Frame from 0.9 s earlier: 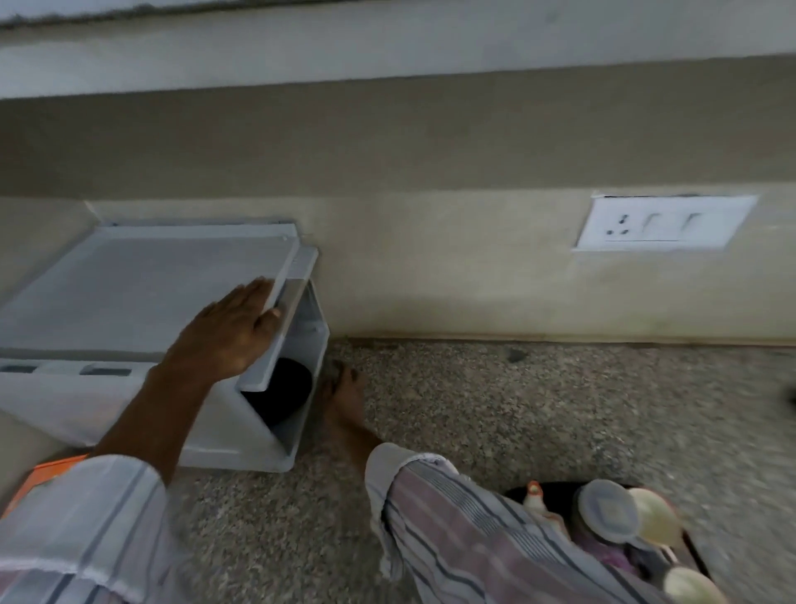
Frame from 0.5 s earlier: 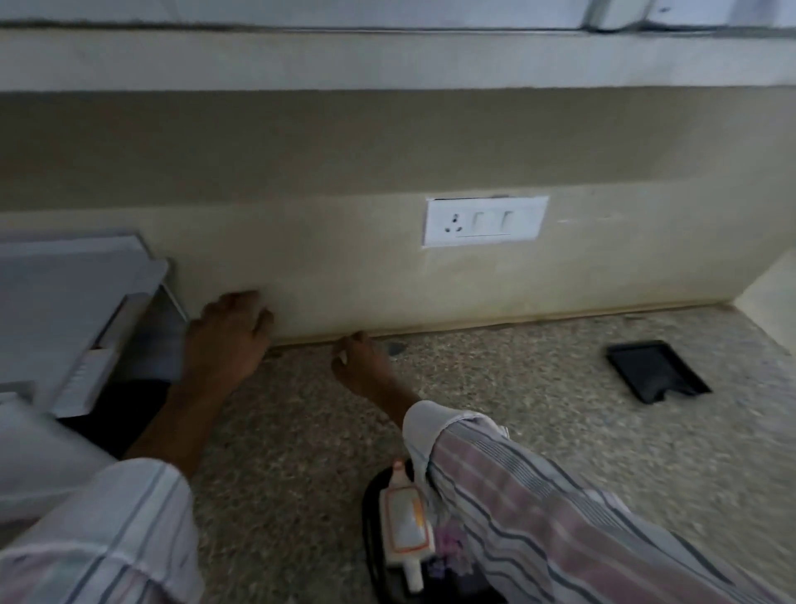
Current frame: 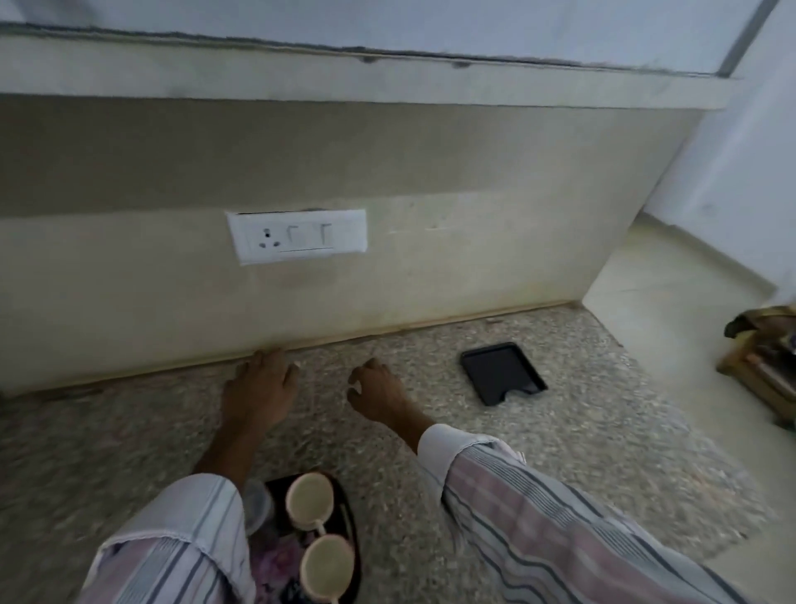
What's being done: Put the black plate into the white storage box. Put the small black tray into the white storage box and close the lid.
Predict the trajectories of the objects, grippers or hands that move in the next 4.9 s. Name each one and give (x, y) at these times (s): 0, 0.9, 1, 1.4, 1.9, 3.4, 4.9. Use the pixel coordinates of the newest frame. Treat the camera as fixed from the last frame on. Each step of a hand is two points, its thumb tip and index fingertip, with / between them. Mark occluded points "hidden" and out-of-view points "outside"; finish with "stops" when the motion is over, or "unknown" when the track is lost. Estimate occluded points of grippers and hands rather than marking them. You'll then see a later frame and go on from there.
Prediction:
small black tray: (501, 372) (493, 372) (492, 372) (483, 380) (414, 361) outside outside
left hand: (293, 368)/(282, 358) (441, 385)/(426, 369) (443, 390)/(427, 377) (442, 397)/(429, 379) (366, 368)/(356, 354) outside outside
right hand: (350, 390)/(353, 380) (519, 369)/(526, 358) (517, 370)/(523, 358) (510, 372)/(513, 362) (445, 350)/(438, 330) outside outside

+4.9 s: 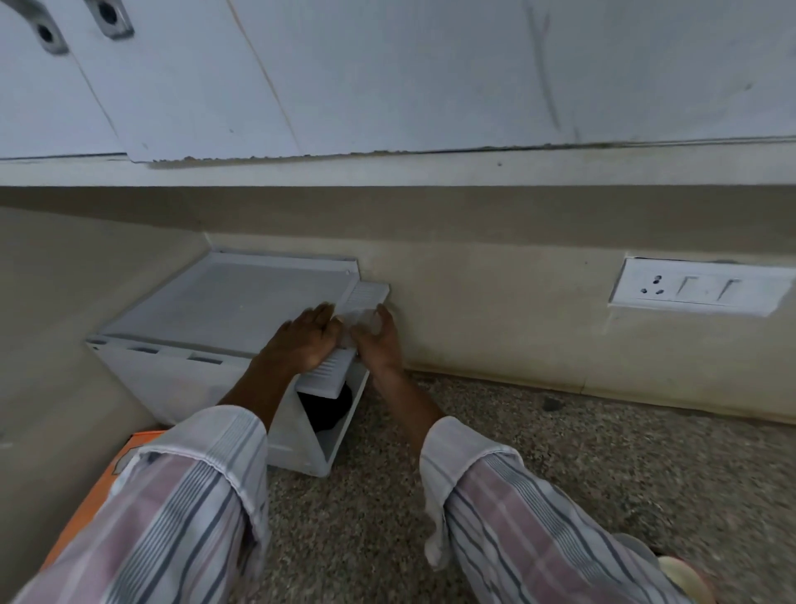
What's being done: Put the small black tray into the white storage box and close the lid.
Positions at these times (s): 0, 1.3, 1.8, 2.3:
white storage box lid: (348, 336) (342, 384) stops
right hand: (350, 327)/(374, 305) (363, 372)/(357, 378) (365, 348)/(358, 354) (352, 381)/(350, 379)

